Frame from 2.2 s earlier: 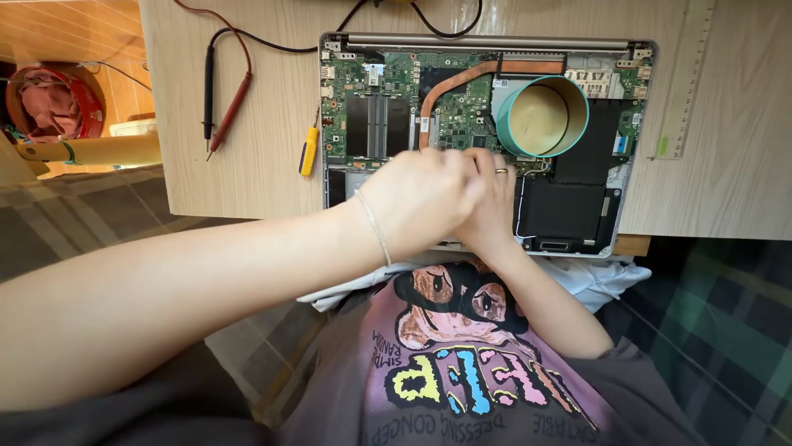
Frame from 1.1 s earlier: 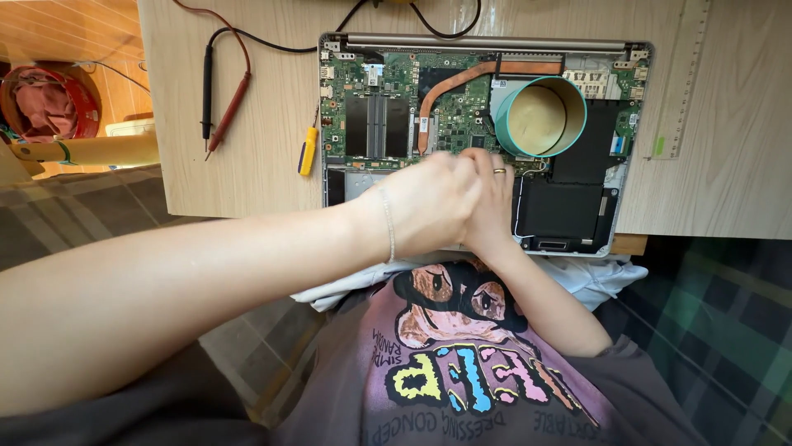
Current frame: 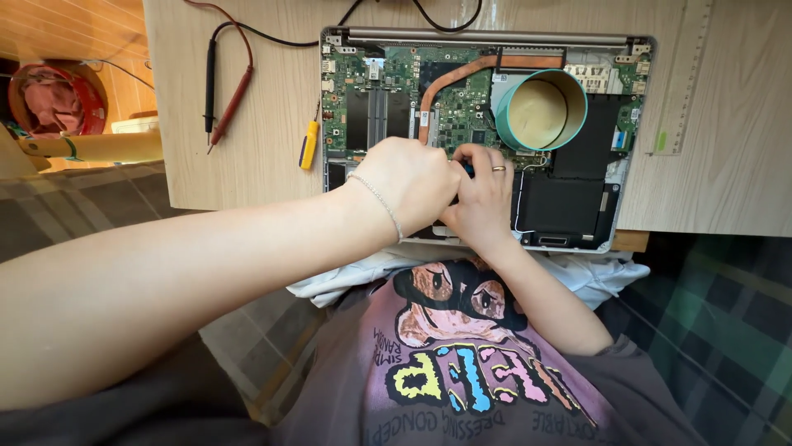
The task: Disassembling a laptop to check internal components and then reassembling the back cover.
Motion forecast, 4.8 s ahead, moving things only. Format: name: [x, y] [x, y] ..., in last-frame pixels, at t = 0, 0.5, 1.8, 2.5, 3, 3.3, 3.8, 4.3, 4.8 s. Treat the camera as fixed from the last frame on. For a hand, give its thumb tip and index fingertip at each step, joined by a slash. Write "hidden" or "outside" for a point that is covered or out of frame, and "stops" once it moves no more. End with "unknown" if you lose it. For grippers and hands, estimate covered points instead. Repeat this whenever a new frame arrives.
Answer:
teal round tin: [541, 111] [541, 111] [541, 111] [545, 122] [544, 196] [529, 203] [546, 135] [556, 117] [556, 117]
yellow and red screwdriver: hidden hidden [357, 148] [372, 202] [448, 252] [455, 254] [378, 250] [308, 210] [312, 205]
left hand: [435, 191]/[430, 186] [427, 229]/[423, 213] [306, 165]/[346, 143] [362, 218]/[356, 201] [449, 263]/[440, 249] [456, 262]/[449, 253] [366, 251]/[356, 241] [291, 207]/[298, 212] [294, 203]/[302, 209]
right hand: [436, 190]/[447, 166] [444, 190]/[447, 170] [424, 200]/[436, 178] [506, 157]/[630, 84] [493, 211]/[632, 234] [485, 216]/[591, 248] [503, 169]/[623, 103] [432, 197]/[424, 181] [378, 180]/[382, 170]

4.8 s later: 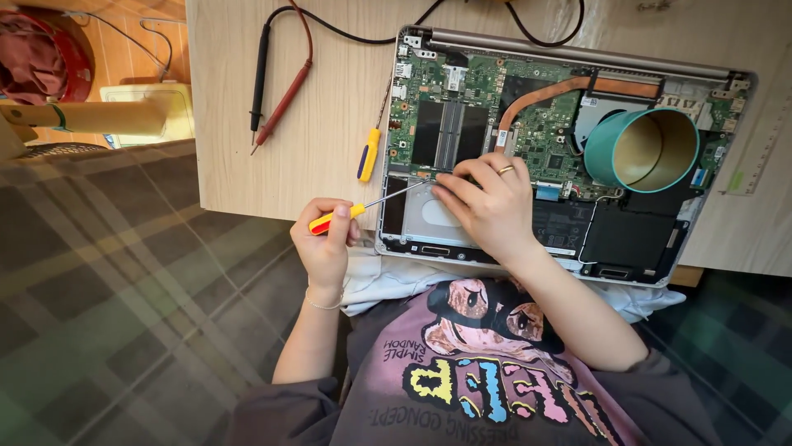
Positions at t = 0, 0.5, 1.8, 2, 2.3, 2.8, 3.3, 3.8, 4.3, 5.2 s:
yellow and red screwdriver: [360, 208] [362, 205] [356, 208] [372, 207] [379, 206] [366, 204] [363, 200] [362, 202] [342, 198] [377, 196]
left hand: [343, 204]/[349, 211] [346, 198]/[353, 206] [350, 214]/[340, 207] [370, 212]/[361, 209] [378, 211]/[369, 207] [357, 205]/[351, 203] [352, 200]/[348, 200] [352, 203]/[348, 201] [329, 199]/[325, 199] [376, 199]/[366, 194]
right hand: [438, 191]/[444, 182] [439, 185]/[444, 179] [440, 186]/[439, 174] [441, 186]/[440, 178] [441, 185]/[439, 178] [439, 185]/[442, 178] [439, 184]/[441, 177] [440, 187]/[431, 174] stops

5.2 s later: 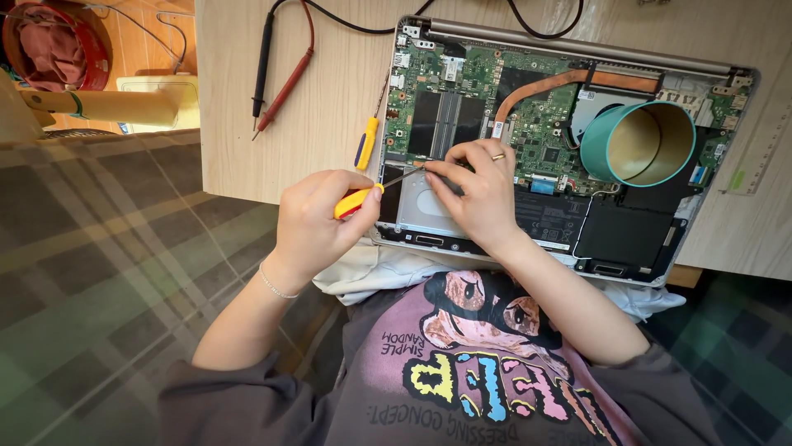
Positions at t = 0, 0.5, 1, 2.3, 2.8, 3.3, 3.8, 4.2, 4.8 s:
yellow and red screwdriver: [376, 190] hidden hidden hidden hidden hidden hidden [376, 185] [333, 139]
left hand: [375, 192]/[366, 187] [409, 202]/[415, 179] [425, 203]/[424, 189] [419, 221]/[412, 207] [406, 172]/[401, 173] [419, 202]/[413, 191] [409, 192]/[407, 189] [350, 211]/[354, 195] [339, 165]/[339, 143]
right hand: [430, 178]/[431, 168] [432, 178]/[435, 167] [436, 177]/[437, 169] [434, 178]/[439, 171] [428, 175]/[432, 169] [435, 176]/[437, 170] [424, 183]/[428, 175] [423, 176]/[423, 166] [537, 189]/[594, 138]

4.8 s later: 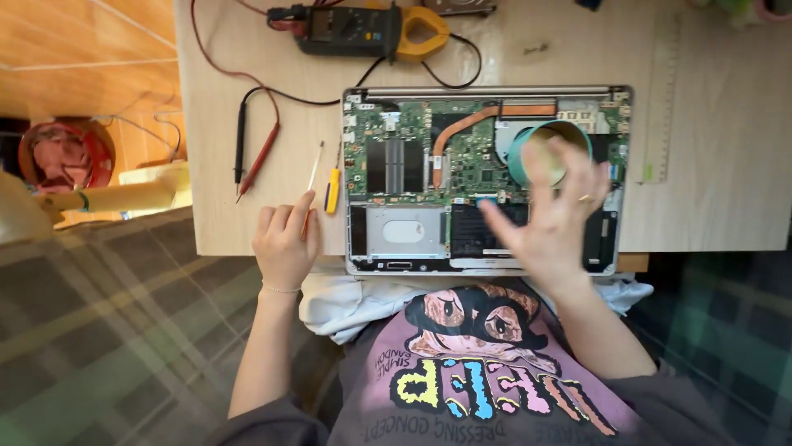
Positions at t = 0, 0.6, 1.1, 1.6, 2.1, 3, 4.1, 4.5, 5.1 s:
teal round tin: [548, 151] [667, 143] [708, 157] stops
yellow and red screwdriver: [309, 192] [312, 192] [314, 187] [316, 181] [314, 187] [311, 200] [285, 184] stops
yellow and dark blue screwdriver: [334, 177] [334, 177] [334, 177] [334, 177] [334, 177] [334, 177] [367, 202] [371, 191] hidden
green RAM stick: hidden outside outside outside outside [480, 178] [426, 179] [421, 178] [416, 186]
left hand: [313, 212]/[311, 192] [306, 210]/[300, 199] [367, 152]/[362, 134] outside outside [304, 223]/[288, 200] [361, 217]/[356, 197] [366, 206]/[362, 188] [393, 138]/[389, 131]
right hand: [481, 206]/[511, 157] [630, 158]/[752, 117] [673, 180]/outside [645, 221]/[700, 207] [651, 216]/[698, 196] [484, 181]/[500, 135] [426, 184]/[438, 140] [422, 190]/[429, 143] [418, 186]/[421, 152]

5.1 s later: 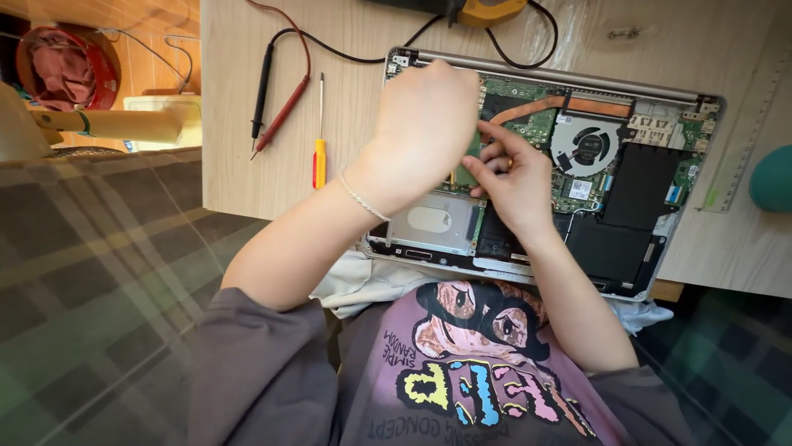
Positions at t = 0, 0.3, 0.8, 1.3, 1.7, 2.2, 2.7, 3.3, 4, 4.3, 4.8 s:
yellow and dark blue screwdriver: hidden hidden hidden [375, 178] [376, 177] [378, 181] [378, 178] [382, 165] [399, 166] [406, 166] [417, 167]
green RAM stick: [468, 164] [469, 156] [460, 153] [462, 148] [462, 151] [458, 152] [460, 151] [454, 156] [453, 152] stops
left hand: [457, 106]/[452, 97] [446, 113]/[444, 107] [406, 113]/[395, 124] [365, 178]/[374, 175] [363, 177]/[372, 175] [367, 178]/[373, 175] [368, 176]/[375, 175] [378, 171]/[378, 153] [421, 158]/[424, 149] [482, 125]/[475, 120] [415, 192]/[423, 156]
right hand: [467, 163]/[477, 125] [461, 163]/[474, 126] [459, 162]/[474, 127] [459, 162]/[476, 120] [459, 162]/[475, 126] [464, 160]/[475, 126] [461, 169]/[466, 127] [451, 168]/[456, 138] [450, 164]/[460, 137] [457, 180]/[464, 169] [450, 164]/[460, 135]

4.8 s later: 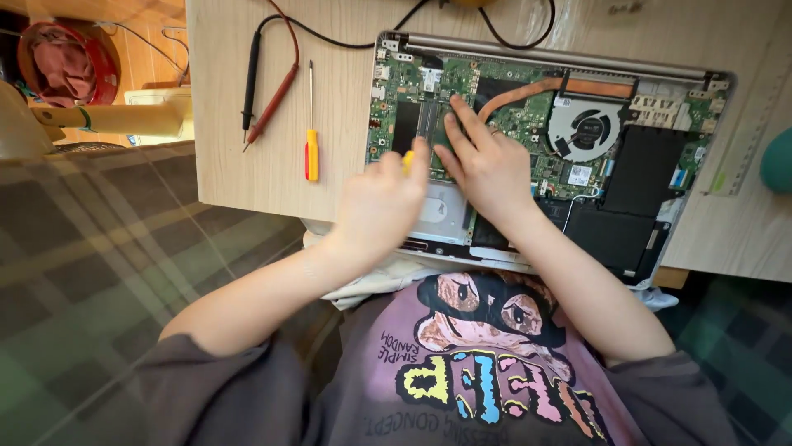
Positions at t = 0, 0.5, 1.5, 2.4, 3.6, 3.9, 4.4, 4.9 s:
yellow and dark blue screwdriver: [410, 156] hidden hidden [321, 191] [348, 174] [349, 179] [342, 160] [429, 209]
black RAM stick: hidden hidden hidden outside outside outside outside [456, 228]
left hand: [404, 180]/[411, 143] [393, 208]/[392, 192] [484, 162]/[485, 148] [322, 198]/[323, 186] [357, 184]/[344, 172] [356, 184]/[344, 176] [336, 173]/[330, 151] [449, 214]/[446, 200]
right hand: [441, 152]/[451, 121] [445, 169]/[450, 131] [451, 147]/[460, 124] [445, 178]/[452, 126] [642, 5]/outside outside outside [459, 236]/[454, 220]

